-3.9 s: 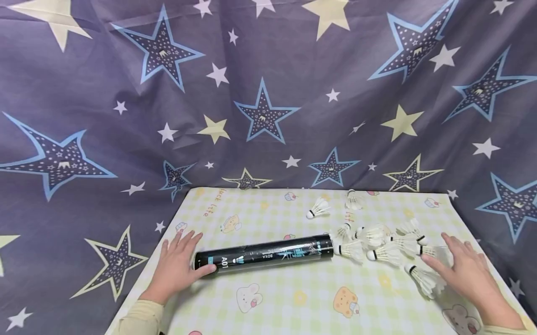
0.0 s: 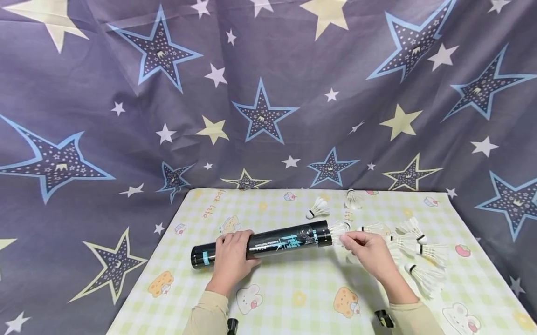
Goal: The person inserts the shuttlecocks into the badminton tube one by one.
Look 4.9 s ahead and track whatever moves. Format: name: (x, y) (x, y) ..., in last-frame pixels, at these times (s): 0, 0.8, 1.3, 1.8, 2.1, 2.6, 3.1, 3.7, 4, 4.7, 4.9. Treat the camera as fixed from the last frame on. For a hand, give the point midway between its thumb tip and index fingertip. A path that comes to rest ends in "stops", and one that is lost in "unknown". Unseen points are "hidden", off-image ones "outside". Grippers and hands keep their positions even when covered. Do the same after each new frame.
right hand: (333, 236) (329, 240) (325, 243) (323, 245) (323, 245) (322, 253) (317, 256) (314, 256) (319, 248) (348, 237) (356, 236)

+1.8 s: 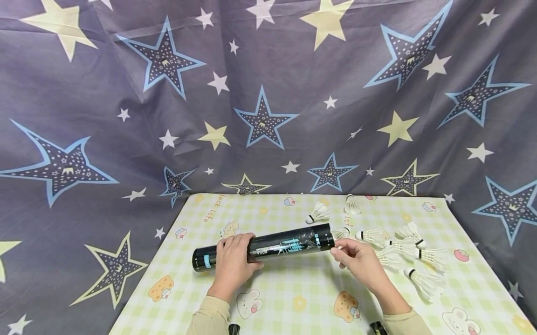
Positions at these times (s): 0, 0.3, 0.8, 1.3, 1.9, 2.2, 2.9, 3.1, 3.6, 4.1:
right hand: (323, 249) (323, 249) (322, 256) (317, 259) (314, 260) (319, 252) (347, 240) (355, 240) (357, 246) (354, 250)

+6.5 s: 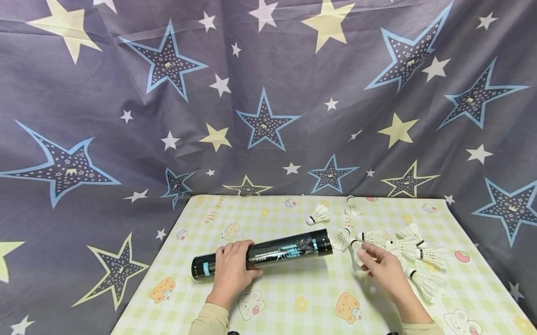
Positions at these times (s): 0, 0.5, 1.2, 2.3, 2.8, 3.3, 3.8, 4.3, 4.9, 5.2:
white feather shuttlecock: (358, 251) (358, 242) (350, 249) (336, 244) (336, 242) hidden hidden hidden hidden hidden
right hand: (351, 246) (357, 245) (355, 245) (329, 252) (323, 253) (316, 257) (317, 256) (332, 249) (336, 244) (343, 242)

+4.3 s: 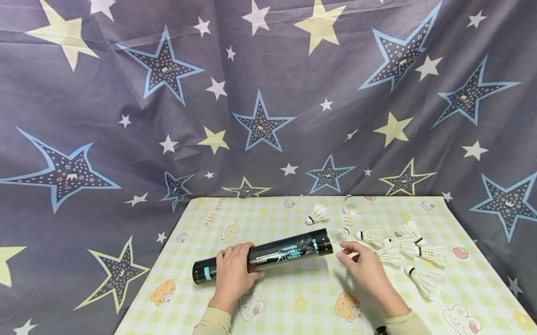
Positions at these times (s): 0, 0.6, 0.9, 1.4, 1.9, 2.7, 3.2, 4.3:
left hand: (253, 257) (252, 258) (252, 258) (250, 255) (253, 255) (254, 256) (259, 255) (266, 254)
right hand: (330, 248) (334, 243) (342, 241) (343, 238) (330, 249) (323, 253) (322, 256) (384, 239)

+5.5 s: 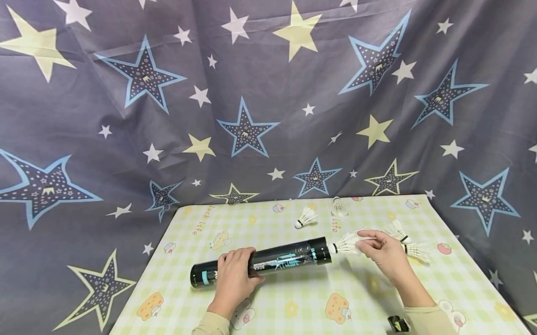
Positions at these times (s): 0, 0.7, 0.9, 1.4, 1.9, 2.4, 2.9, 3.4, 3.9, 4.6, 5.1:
white feather shuttlecock: (344, 246) (333, 246) (330, 243) hidden hidden hidden hidden hidden hidden hidden hidden
white feather shuttlecock: (405, 277) (405, 277) (405, 277) (405, 277) (405, 277) (405, 277) (401, 276) (391, 264) (348, 249) (337, 250) (332, 243)
right hand: (348, 237) (329, 242) (324, 252) (318, 255) (316, 264) (331, 255) (387, 261) (383, 255) (349, 245) (328, 244) (324, 250)

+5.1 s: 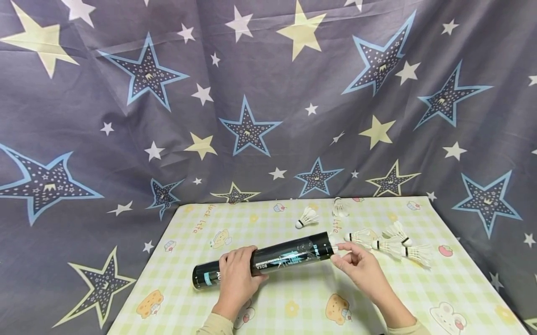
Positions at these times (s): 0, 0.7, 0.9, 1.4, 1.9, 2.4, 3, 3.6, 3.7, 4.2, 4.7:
white feather shuttlecock: (307, 219) (307, 219) (307, 219) (307, 219) (307, 219) (307, 219) (306, 221) (327, 217) (336, 219) (336, 239) (335, 241)
right hand: (325, 250) (319, 259) (316, 259) (318, 260) (325, 256) (318, 219) (304, 218) (330, 212) (338, 214) (335, 236) (329, 245)

